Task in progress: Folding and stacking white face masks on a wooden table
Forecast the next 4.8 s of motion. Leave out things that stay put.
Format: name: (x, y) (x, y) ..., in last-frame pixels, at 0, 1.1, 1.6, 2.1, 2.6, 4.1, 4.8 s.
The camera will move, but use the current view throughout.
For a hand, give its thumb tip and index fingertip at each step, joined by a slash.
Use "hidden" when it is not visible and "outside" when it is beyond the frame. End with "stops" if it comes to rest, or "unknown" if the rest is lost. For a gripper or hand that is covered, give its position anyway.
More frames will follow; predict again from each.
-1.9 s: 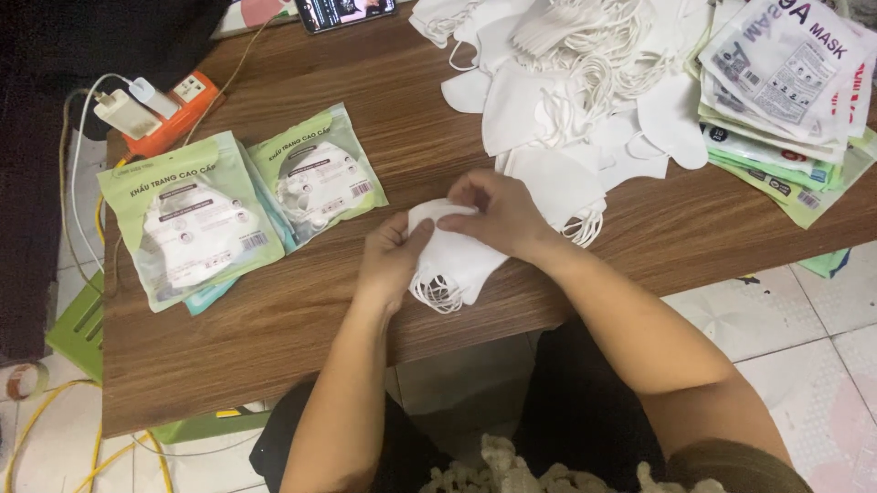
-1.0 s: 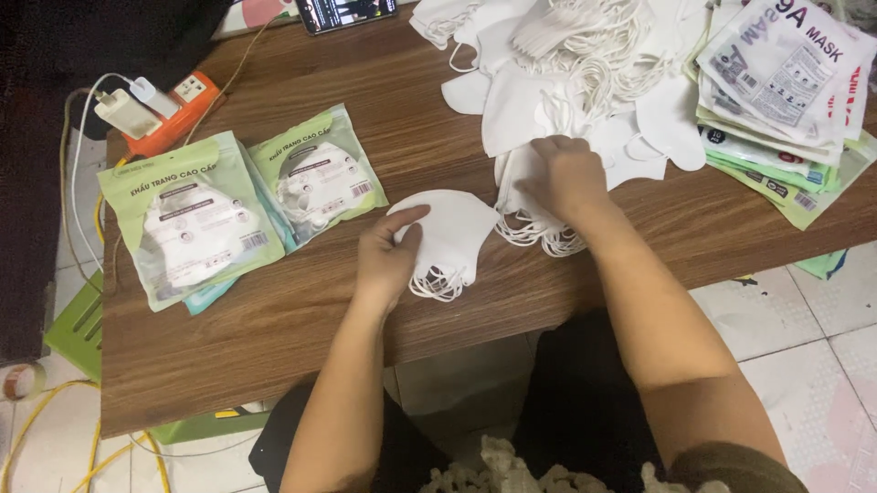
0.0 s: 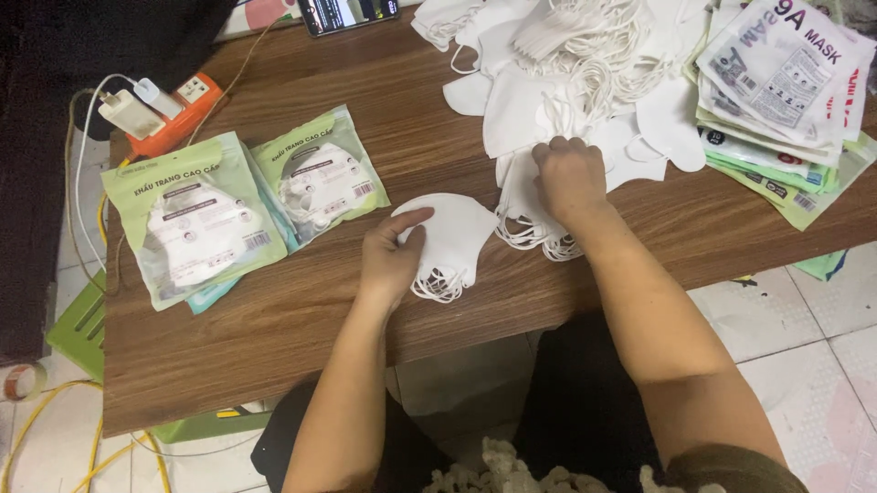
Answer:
white face mask: hidden (539, 195) (537, 197) (494, 246) (467, 256) (446, 247) hidden
white face mask: hidden hidden hidden hidden (560, 188) (523, 177) (465, 253)
left hand: (423, 232)/(432, 212) (422, 231)/(432, 210) (423, 233)/(432, 214) (426, 216)/(431, 210) (439, 223)/(442, 221) (423, 216)/(425, 214) (432, 216)/(438, 216)
right hand: (544, 179)/(542, 162) (538, 186)/(542, 162) (534, 191)/(532, 173) (479, 218)/(475, 208) (455, 217)/(458, 197) (532, 152)/(532, 145) (458, 227)/(459, 221)

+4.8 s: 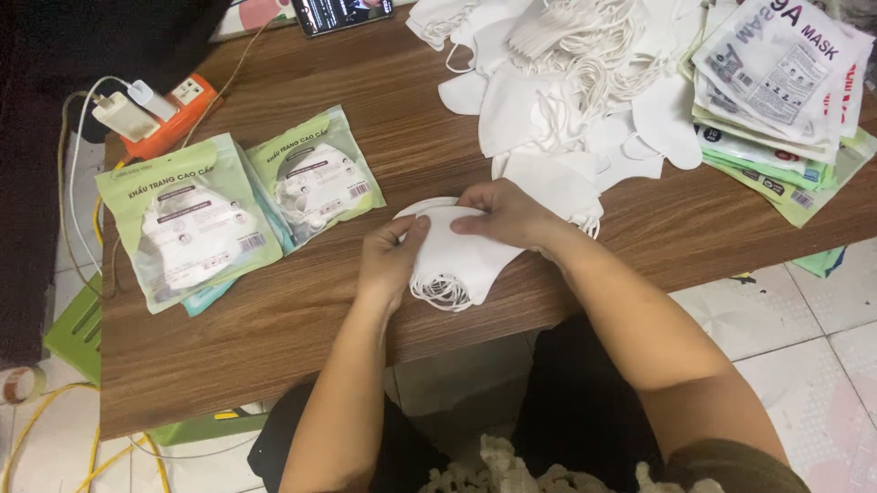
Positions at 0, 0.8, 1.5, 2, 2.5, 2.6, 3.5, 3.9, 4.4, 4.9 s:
stack of white face masks: (449, 252) (452, 247) (451, 247) (451, 248) (444, 244) (433, 245) (453, 253) (453, 247) (453, 248) (461, 252)
white face mask: (556, 186) (556, 186) (535, 192) (536, 192) (524, 159) (500, 191) (468, 252) (458, 248) (460, 249) (467, 252)
white face mask: hidden hidden hidden hidden hidden hidden (557, 186) (547, 188) (536, 189) (530, 186)
right hand: (455, 227)/(456, 221) (537, 190)/(544, 159) (539, 189)/(544, 159) (539, 192)/(540, 177) (531, 144)/(538, 135) (506, 171)/(507, 163) (453, 227)/(457, 223) (478, 192)/(480, 186) (546, 189)/(546, 160) (538, 162)/(538, 154)

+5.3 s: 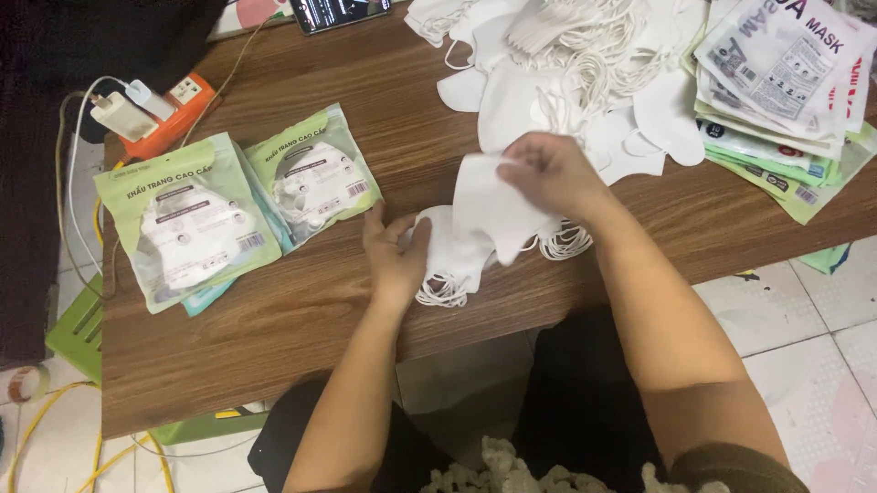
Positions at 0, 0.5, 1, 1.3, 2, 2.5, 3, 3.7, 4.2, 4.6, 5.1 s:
stack of white face masks: (447, 252) (462, 249) (447, 244) (398, 214) (417, 222) (430, 231) (429, 233) (430, 233) (430, 234) (425, 234) (433, 240)
white face mask: (499, 204) (470, 241) (448, 237) (397, 211) (414, 220) (429, 229) (428, 231) (429, 231) (430, 232) (424, 232) hidden
small bunch of white face masks: hidden hidden hidden (447, 266) (499, 207) (534, 202) (534, 202) (534, 202) (534, 202) (534, 202) hidden
white face mask: hidden hidden hidden hidden hidden (527, 179) (527, 178) (532, 179) (533, 179) (505, 160) (446, 234)
left hand: (425, 227)/(420, 221) (433, 218)/(437, 213) (418, 213)/(421, 208) (349, 201)/(354, 193) (373, 201)/(376, 194) (394, 205)/(398, 199) (394, 207)/(399, 201) (397, 206)/(402, 202) (396, 208)/(401, 202) (396, 208)/(402, 202) (406, 211)/(411, 204)
right hand: (501, 183)/(500, 168) (466, 213)/(468, 203) (458, 195)/(456, 194) (434, 234)/(444, 211) (508, 210)/(506, 167) (545, 178)/(545, 140) (547, 155)/(544, 142) (562, 165)/(557, 150) (555, 162)/(556, 155) (525, 149)/(528, 123) (454, 222)/(455, 209)

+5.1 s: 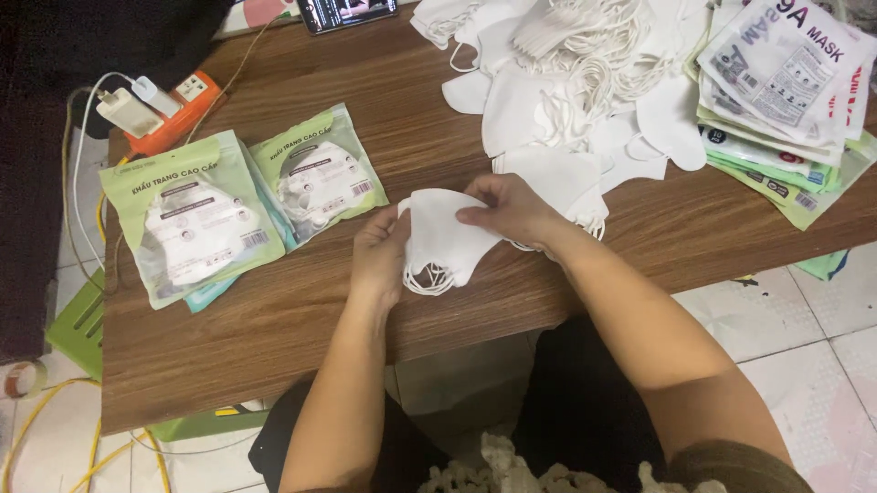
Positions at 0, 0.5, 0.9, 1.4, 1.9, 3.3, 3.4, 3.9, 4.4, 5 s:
left hand: (412, 211)/(417, 204) (409, 212)/(420, 205) (423, 222)/(394, 171) (422, 230)/(430, 209) (418, 229)/(423, 208) (423, 214)/(430, 214) stops
right hand: (460, 222)/(460, 209) (458, 226)/(462, 218) (457, 221)/(459, 210) (492, 181)/(492, 167) (544, 183)/(554, 151) (530, 193)/(539, 148) (530, 195)/(539, 148) (536, 174)/(537, 160) (545, 172)/(541, 159) (545, 179)/(547, 158)

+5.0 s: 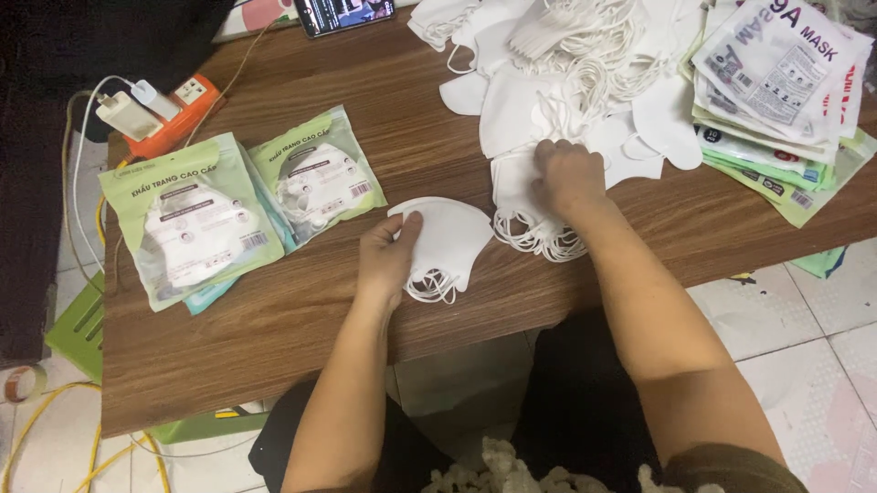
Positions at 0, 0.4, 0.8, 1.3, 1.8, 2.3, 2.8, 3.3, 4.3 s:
white face mask: (526, 189) (526, 188) (488, 186) (458, 243) (454, 250) (452, 251) (447, 247) (444, 246) hidden
white face mask: hidden hidden hidden (551, 184) (551, 184) (551, 184) (529, 189) (520, 180) (461, 241)
right hand: (542, 180)/(544, 160) (547, 174)/(543, 150) (502, 166)/(503, 155) (457, 213)/(454, 208) (449, 221)/(451, 212) (448, 221)/(449, 213) (530, 194)/(536, 157) (528, 163)/(526, 159) (460, 209)/(461, 200)

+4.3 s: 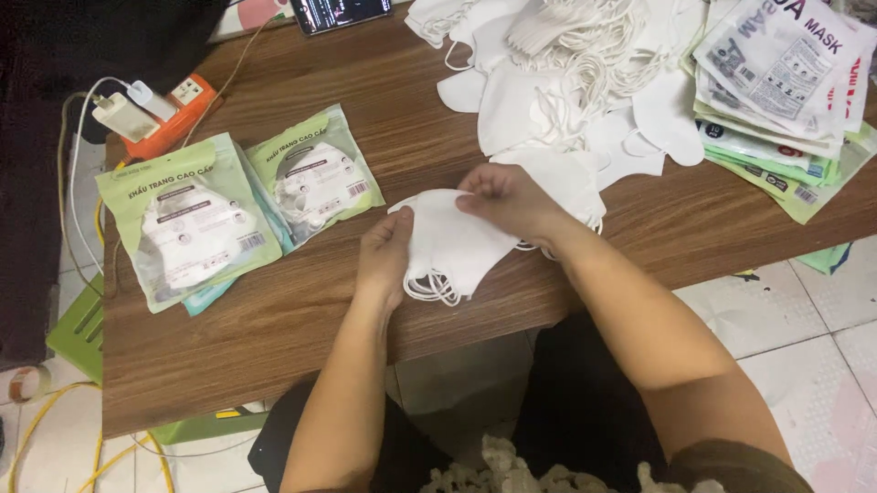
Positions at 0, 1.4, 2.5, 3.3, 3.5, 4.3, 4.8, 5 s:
white face mask: (558, 179) (527, 185) (456, 243) (450, 244) stops
white face mask: hidden hidden (526, 181) (526, 181) (526, 181) (513, 190) (512, 190) (500, 193)
right hand: (458, 206)/(459, 197) (537, 184)/(542, 149) (454, 213)/(455, 208) (534, 184)/(541, 145) (536, 181)/(541, 148) (546, 161)/(543, 157) (546, 162)/(546, 158) (523, 171)/(520, 155)

